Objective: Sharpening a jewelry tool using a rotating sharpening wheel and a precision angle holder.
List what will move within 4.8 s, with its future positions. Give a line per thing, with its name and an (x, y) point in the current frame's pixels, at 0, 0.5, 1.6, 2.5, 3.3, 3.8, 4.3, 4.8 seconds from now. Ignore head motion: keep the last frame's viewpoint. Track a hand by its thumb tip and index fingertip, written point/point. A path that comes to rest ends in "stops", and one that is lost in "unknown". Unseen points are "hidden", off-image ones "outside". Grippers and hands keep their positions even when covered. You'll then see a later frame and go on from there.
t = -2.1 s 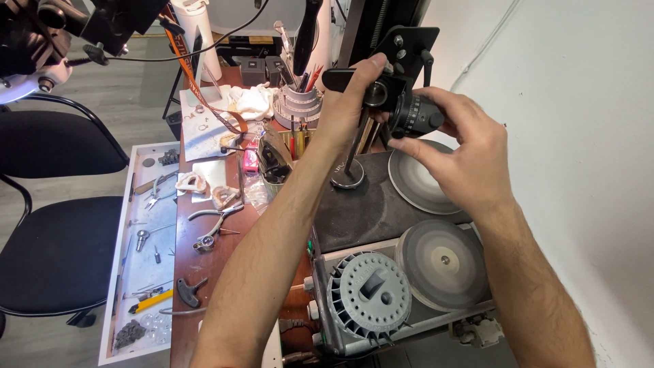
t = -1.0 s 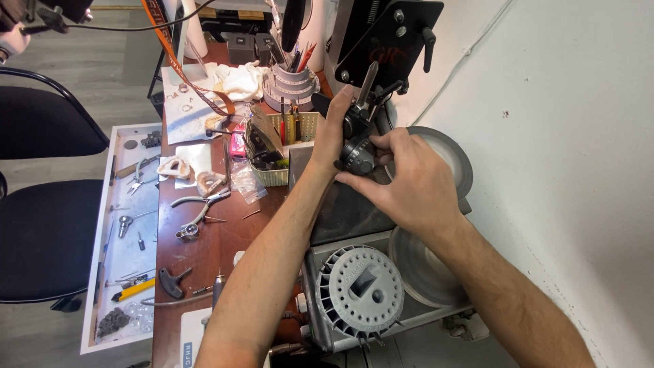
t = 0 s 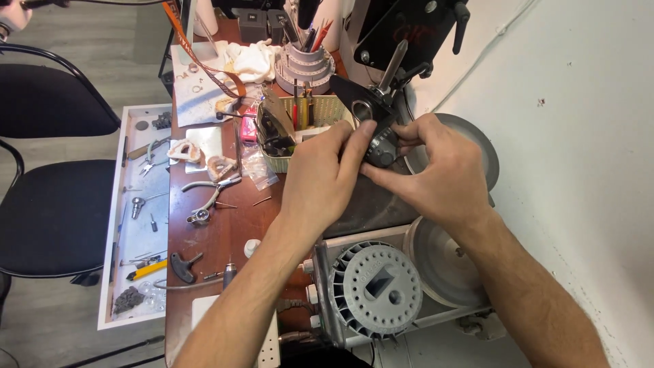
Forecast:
left hand: (369, 128)/(349, 164) (359, 152)/(348, 170) (336, 126)/(340, 173) (378, 139)/(376, 139) (370, 139)/(373, 134) (375, 137)/(378, 139) (371, 137)/(374, 137) (382, 156)/(376, 135)
right hand: (366, 165)/(401, 140) (366, 166)/(402, 142) (360, 168)/(400, 140) (377, 158)/(395, 131) (369, 179)/(400, 135) (369, 185)/(400, 138) (368, 185)/(397, 139) (378, 167)/(397, 134)

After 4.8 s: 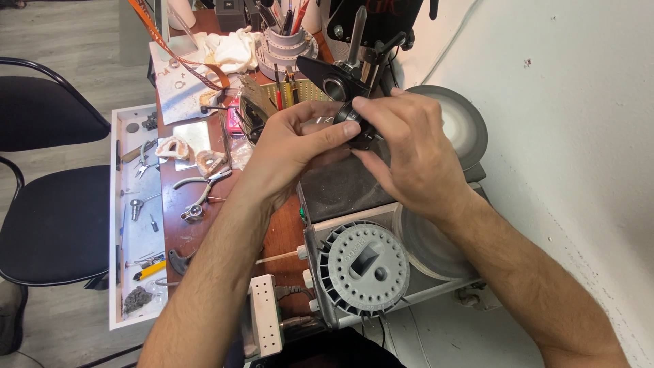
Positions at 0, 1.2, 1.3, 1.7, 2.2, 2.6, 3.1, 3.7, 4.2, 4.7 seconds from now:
left hand: (352, 128)/(349, 109) (340, 140)/(342, 99) (341, 140)/(342, 100) (343, 134)/(343, 104) (341, 130)/(343, 105) (340, 131)/(342, 104) (326, 126)/(319, 131) (344, 124)/(328, 125) (346, 118)/(327, 126) (337, 123)/(333, 106)
right hand: (354, 142)/(364, 104) (345, 135)/(360, 103) (345, 134)/(360, 104) (341, 138)/(366, 103) (336, 140)/(365, 105) (336, 141)/(365, 106) (335, 144)/(366, 104) (341, 140)/(363, 105) (355, 131)/(358, 103) (352, 130)/(354, 102)

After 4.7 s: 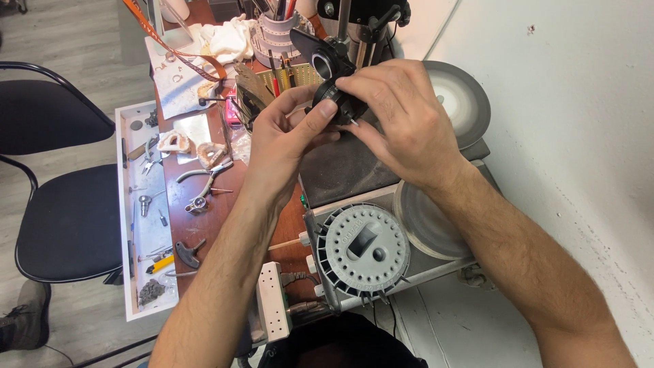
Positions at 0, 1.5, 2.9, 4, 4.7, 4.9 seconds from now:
black precision angle holder with dial: (332, 80) (330, 79) (329, 80) (332, 87) stops
left hand: (329, 106)/(326, 90) (324, 108)/(323, 97) (316, 110)/(323, 85) (339, 119)/(338, 104) (353, 136)/(340, 117) (344, 129)/(335, 112)
right hand: (346, 114)/(344, 82) (347, 107)/(352, 80) (352, 103)/(347, 83) (364, 116)/(365, 81) (358, 124)/(361, 88) (346, 130)/(358, 91)

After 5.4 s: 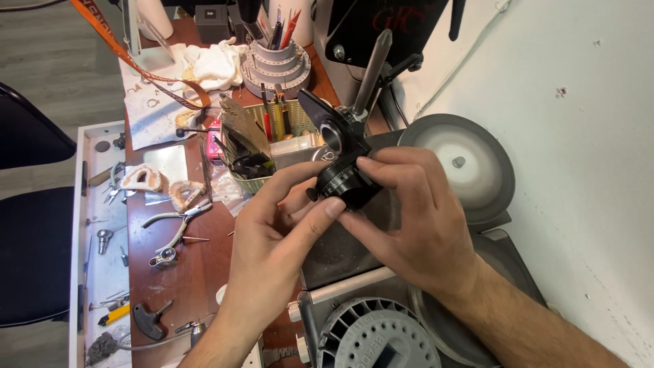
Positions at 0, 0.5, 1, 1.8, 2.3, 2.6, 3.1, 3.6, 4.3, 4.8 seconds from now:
black precision angle holder with dial: (342, 155) (340, 156) (339, 156) (341, 158) (340, 157) (340, 154) (344, 159) (368, 158) (368, 175) (363, 177)
left hand: (337, 205)/(334, 169) (332, 205)/(329, 168) (331, 206)/(330, 170) (332, 207)/(326, 175) (331, 206)/(326, 174) (307, 196)/(308, 192) (319, 202)/(301, 203) (373, 213)/(343, 214) (355, 158)/(348, 124) (355, 173)/(346, 139)
right hand: (338, 204)/(369, 166) (338, 202)/(362, 165) (339, 198)/(358, 166) (338, 201)/(362, 167) (335, 202)/(360, 167) (334, 204)/(363, 165) (331, 208)/(368, 167) (383, 199)/(397, 155) (388, 207)/(393, 165) (392, 207)/(391, 167)

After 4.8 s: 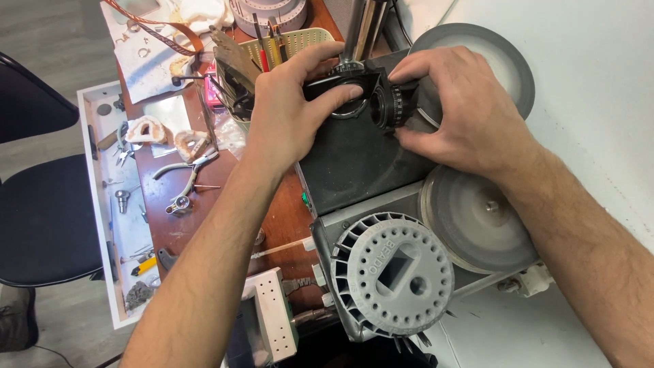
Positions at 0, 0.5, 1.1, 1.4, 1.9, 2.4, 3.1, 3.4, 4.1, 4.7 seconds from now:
black precision angle holder with dial: (369, 94) (374, 88) (376, 84) (376, 80) (378, 78) (375, 78) (374, 81) (370, 76) (368, 80) (371, 81)
left hand: (360, 90)/(348, 51) (363, 82)/(354, 35) (361, 84)/(348, 38) (360, 82)/(347, 37) (360, 83)/(348, 36) (358, 83)/(344, 36) (358, 84)/(345, 42) (353, 78)/(336, 41) (354, 81)/(340, 47) (356, 82)/(342, 47)
right hand: (401, 127)/(399, 79) (405, 121)/(403, 70) (405, 122)/(407, 75) (403, 119)/(405, 69) (402, 117)/(407, 65) (391, 119)/(409, 59) (391, 115)/(405, 61) (386, 114)/(397, 57) (397, 120)/(398, 65) (395, 121)/(398, 68)

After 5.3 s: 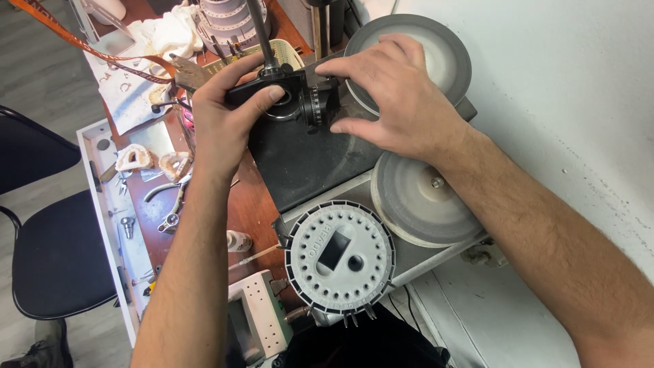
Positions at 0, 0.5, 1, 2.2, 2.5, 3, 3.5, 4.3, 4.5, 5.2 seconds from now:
left hand: (281, 89)/(271, 56) (275, 90)/(258, 71) (272, 89)/(252, 78) (274, 89)/(249, 82) (279, 90)/(248, 86) (282, 91)/(263, 73) (280, 91)/(270, 68) (281, 91)/(271, 70) stops
right hand: (331, 131)/(323, 70) (327, 132)/(318, 86) (329, 130)/(317, 90) (328, 139)/(318, 87) (324, 136)/(323, 75) (324, 136)/(325, 69) (327, 134)/(324, 71) (327, 134)/(325, 70) (327, 134)/(325, 70) (335, 124)/(328, 64)

